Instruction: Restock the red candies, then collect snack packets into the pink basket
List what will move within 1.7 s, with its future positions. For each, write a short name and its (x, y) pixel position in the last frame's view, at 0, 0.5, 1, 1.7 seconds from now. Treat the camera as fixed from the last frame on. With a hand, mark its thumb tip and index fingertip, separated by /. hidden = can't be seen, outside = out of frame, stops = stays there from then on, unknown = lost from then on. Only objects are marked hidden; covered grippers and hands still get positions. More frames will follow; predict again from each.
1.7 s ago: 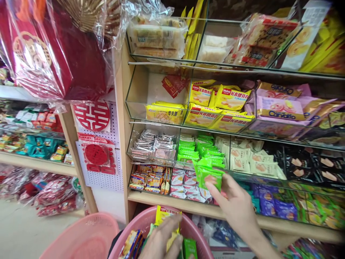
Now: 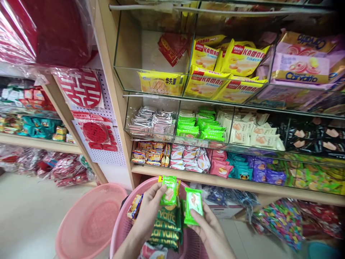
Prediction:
small green snack packet: (169, 191) (170, 197) (180, 208) (189, 224)
small green snack packet: (194, 206) (186, 227) (187, 236) (199, 242)
left hand: (168, 185)/(172, 186) (166, 189)/(171, 188) (176, 203)/(181, 204) (199, 238)/(196, 223)
right hand: (193, 208)/(194, 195) (187, 232)/(182, 213) (189, 241)/(183, 218) (207, 226)/(206, 207)

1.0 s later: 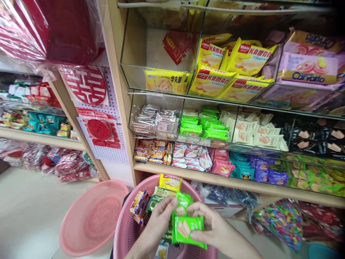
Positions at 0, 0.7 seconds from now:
small green snack packet: (183, 204) (191, 220)
small green snack packet: (189, 231) (201, 237)
left hand: (179, 199)/(184, 201) (201, 233)/(198, 219)
right hand: (192, 235)/(186, 213) (209, 222)/(208, 204)

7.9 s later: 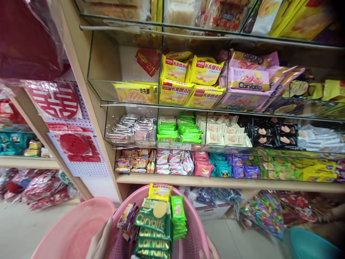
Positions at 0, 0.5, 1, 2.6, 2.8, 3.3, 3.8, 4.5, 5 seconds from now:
pink perforated basket: (159, 236) (165, 233) (162, 227) (158, 238) stops
pink snack packet: hidden hidden hidden hidden hidden hidden hidden (224, 176) (199, 252)
left hand: (113, 223)/(118, 224) (120, 220)/(126, 220) (120, 221)/(122, 220) unknown

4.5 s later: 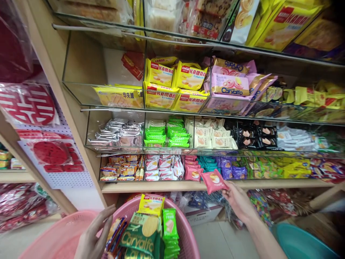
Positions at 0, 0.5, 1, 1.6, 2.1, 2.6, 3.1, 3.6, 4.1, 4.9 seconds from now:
pink snack packet: (213, 181) outside outside outside outside (165, 236) (150, 219) (161, 228) (167, 238) outside
pink snack packet: (193, 174) (193, 174) (193, 174) (193, 174) (193, 177) (188, 216) (173, 225) (173, 227) hidden hidden
left hand: (114, 220)/(116, 211) (175, 232)/(179, 223) outside/(187, 256) (172, 252)/(175, 258) (170, 252)/(173, 255) (161, 229)/(160, 224) (146, 218)/(144, 217) (155, 222)/(154, 215) (162, 234)/(157, 222) outside/(177, 236)
right hand: (224, 182)/(224, 183) (182, 240)/(187, 239) (180, 208)/(181, 212) (195, 178)/(191, 166) (196, 180)/(195, 170) (193, 213)/(191, 208) (180, 222)/(180, 216) (177, 231)/(175, 221) (181, 236)/(174, 223) outside/(176, 249)

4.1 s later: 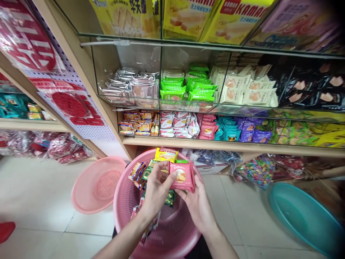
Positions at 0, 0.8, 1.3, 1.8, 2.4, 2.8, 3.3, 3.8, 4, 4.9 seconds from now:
pink snack packet: (181, 176) (190, 189) (190, 209) (184, 226) (183, 225) (183, 223) (183, 223) (181, 224) (182, 224) (170, 219)
left hand: (177, 172)/(171, 164) (177, 196)/(189, 175) (184, 216)/(192, 185) (184, 240)/(183, 203) (179, 236)/(179, 206) (173, 222)/(177, 201) (172, 215)/(178, 200) (173, 227)/(177, 200) (173, 224)/(178, 201) (134, 179)/(134, 174)
right hand: (194, 175)/(187, 167) (186, 193)/(187, 183) (198, 203)/(193, 192) (177, 196)/(178, 196) (177, 198)/(176, 195) (176, 196)/(175, 193) (175, 197)/(175, 194) (175, 195)/(176, 195) (174, 195)/(176, 195) (212, 134)/(208, 128)

